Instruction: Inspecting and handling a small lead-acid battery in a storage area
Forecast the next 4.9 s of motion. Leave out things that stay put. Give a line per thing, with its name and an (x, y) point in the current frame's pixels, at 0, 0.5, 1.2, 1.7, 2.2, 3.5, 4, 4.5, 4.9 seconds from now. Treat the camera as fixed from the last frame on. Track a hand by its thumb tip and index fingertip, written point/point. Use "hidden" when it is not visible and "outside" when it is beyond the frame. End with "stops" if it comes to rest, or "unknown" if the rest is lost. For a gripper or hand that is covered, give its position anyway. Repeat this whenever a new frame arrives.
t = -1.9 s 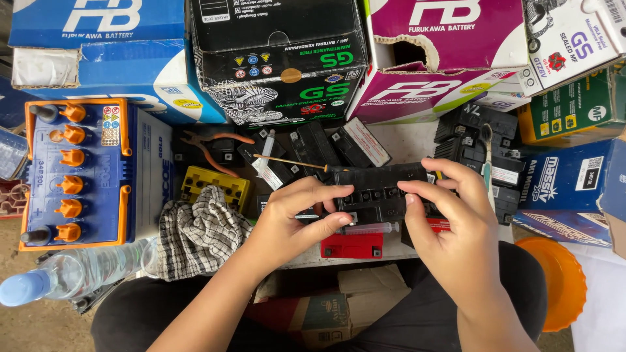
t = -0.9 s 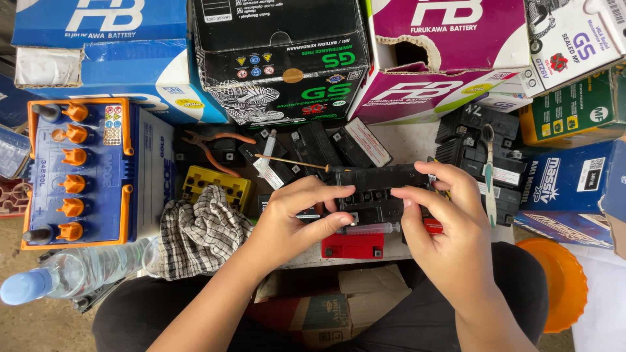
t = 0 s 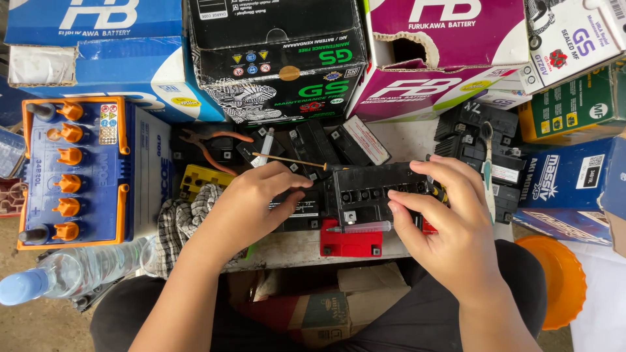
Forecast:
left hand: (298, 194)/(310, 186) (288, 207)/(294, 200) (288, 200)/(297, 196) (349, 264)/(352, 258) (342, 249)/(356, 242) (346, 228)/(348, 199) (350, 223)/(360, 200) (350, 223)/(356, 198) (347, 223)/(364, 200)
right hand: (397, 199)/(392, 196) (395, 198)/(399, 193) (454, 202)/(455, 193) (360, 272)/(363, 262) (374, 242)/(378, 230) (415, 187)/(408, 181) stops

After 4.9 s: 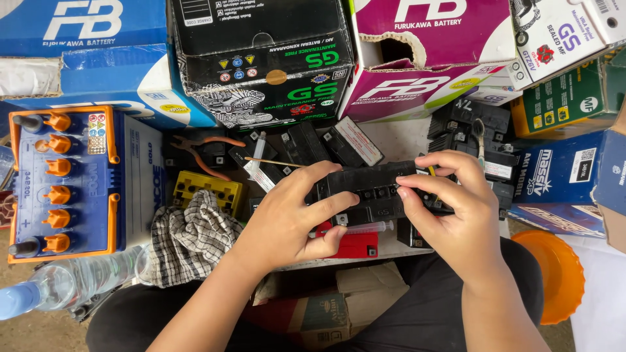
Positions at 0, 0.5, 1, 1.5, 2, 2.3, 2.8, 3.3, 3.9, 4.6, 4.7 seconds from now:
left hand: (338, 223)/(354, 199) (341, 223)/(352, 197) (342, 222)/(352, 196) (308, 207)/(320, 178) (294, 212)/(294, 207) (299, 207)/(300, 205) (333, 249)/(335, 247) (337, 261)/(338, 251) (339, 247)/(347, 239) (329, 228)/(333, 196) (327, 219)/(331, 185)
right hand: (405, 185)/(401, 179) (405, 182)/(400, 180) (416, 186)/(398, 186) (425, 182)/(395, 193) (431, 186)/(398, 191) (439, 181)/(409, 186) (350, 254)/(359, 250) (346, 256)/(343, 250) (349, 245)/(345, 240) (391, 200)/(387, 196) (413, 176)/(408, 171)

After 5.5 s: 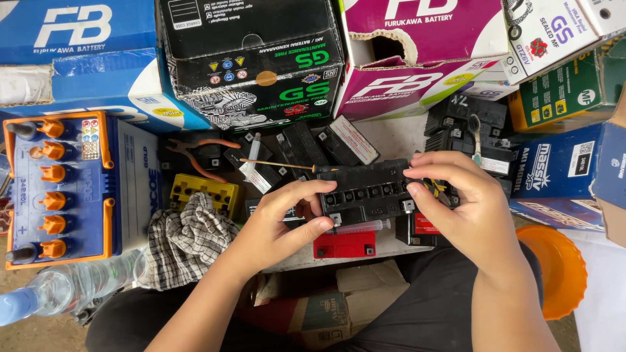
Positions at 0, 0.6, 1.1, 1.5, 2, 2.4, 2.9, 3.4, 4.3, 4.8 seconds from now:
right hand: (414, 186)/(407, 173) (415, 183)/(408, 174) (413, 186)/(405, 175) (414, 186)/(406, 174) (417, 185)/(405, 181) (415, 187)/(412, 183) (415, 186)/(410, 185) (434, 181)/(411, 187) (440, 174)/(409, 188) (448, 172)/(422, 177)

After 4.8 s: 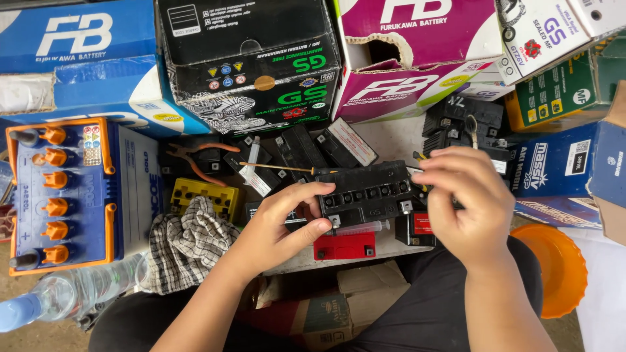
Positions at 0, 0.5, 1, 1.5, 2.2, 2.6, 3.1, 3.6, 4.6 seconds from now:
black battery cover strip: hidden hidden hidden hidden hidden (486, 176) (370, 188) (328, 181) (308, 250)
left hand: (327, 222)/(332, 189) (323, 215)/(331, 187) (322, 215)/(330, 187) (323, 215)/(331, 187) (323, 215)/(331, 187) (323, 217)/(333, 193) (337, 256)/(328, 212) (282, 203)/(281, 182) (314, 225)/(312, 180)
right hand: (443, 172)/(418, 178) (416, 161)/(408, 153) (396, 183)/(385, 168) (388, 184)/(382, 175) (398, 180)/(386, 162) (533, 145)/(535, 132) (402, 153)/(404, 135) (376, 178)/(372, 166) (340, 224)/(332, 218)

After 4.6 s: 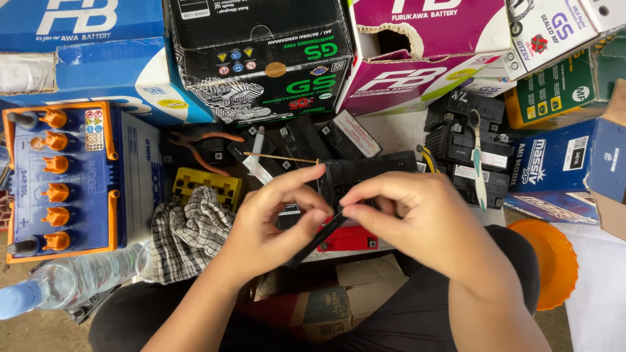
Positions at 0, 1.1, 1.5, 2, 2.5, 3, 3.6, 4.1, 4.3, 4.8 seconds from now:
black battery cover strip: (318, 238) (364, 182) (367, 183) (371, 184) stops
left hand: (324, 213)/(323, 168) (335, 201)/(336, 175) (350, 202)/(347, 182) (358, 202)/(354, 179) (361, 203)/(359, 183) (356, 202)/(355, 184) (351, 198)/(352, 187) (351, 186)/(353, 160) stops
right hand: (349, 212)/(341, 207) (397, 176)/(394, 170) (398, 178)/(395, 170) (409, 177)/(398, 150) (409, 174)/(396, 137) (409, 175)/(395, 145) (408, 179)/(398, 146) (413, 173)/(392, 129) (416, 173)/(392, 128) (410, 173)/(395, 133)

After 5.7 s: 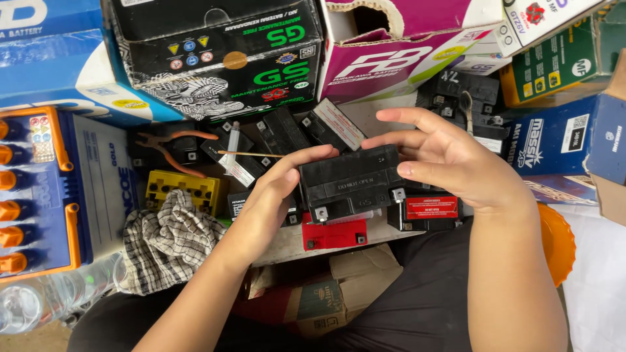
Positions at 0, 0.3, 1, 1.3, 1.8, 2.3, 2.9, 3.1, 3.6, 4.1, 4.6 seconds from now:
black battery cover strip: (353, 184) (352, 184) (350, 184) (349, 184) (352, 186) (356, 188) (346, 180) (352, 178) (363, 190) (363, 202) (365, 199)
left hand: (296, 169)/(330, 152) (295, 197)/(323, 152) (303, 200)/(319, 150) (304, 198)/(316, 151) (307, 203)/(309, 194) (308, 205)/(311, 198) (292, 194)/(281, 166) (294, 192)/(305, 180) (299, 210)/(305, 193) (300, 218)/(307, 199) (310, 206)/(318, 197)
right hand: (400, 168)/(379, 118) (399, 169)/(377, 119) (398, 184)/(376, 130) (396, 184)/(390, 148) (397, 185)/(400, 174) (401, 188)/(408, 184) (399, 177)/(397, 160) (406, 176)/(401, 160) (422, 176)/(401, 168) (429, 190)/(409, 186) (429, 186)/(414, 190)

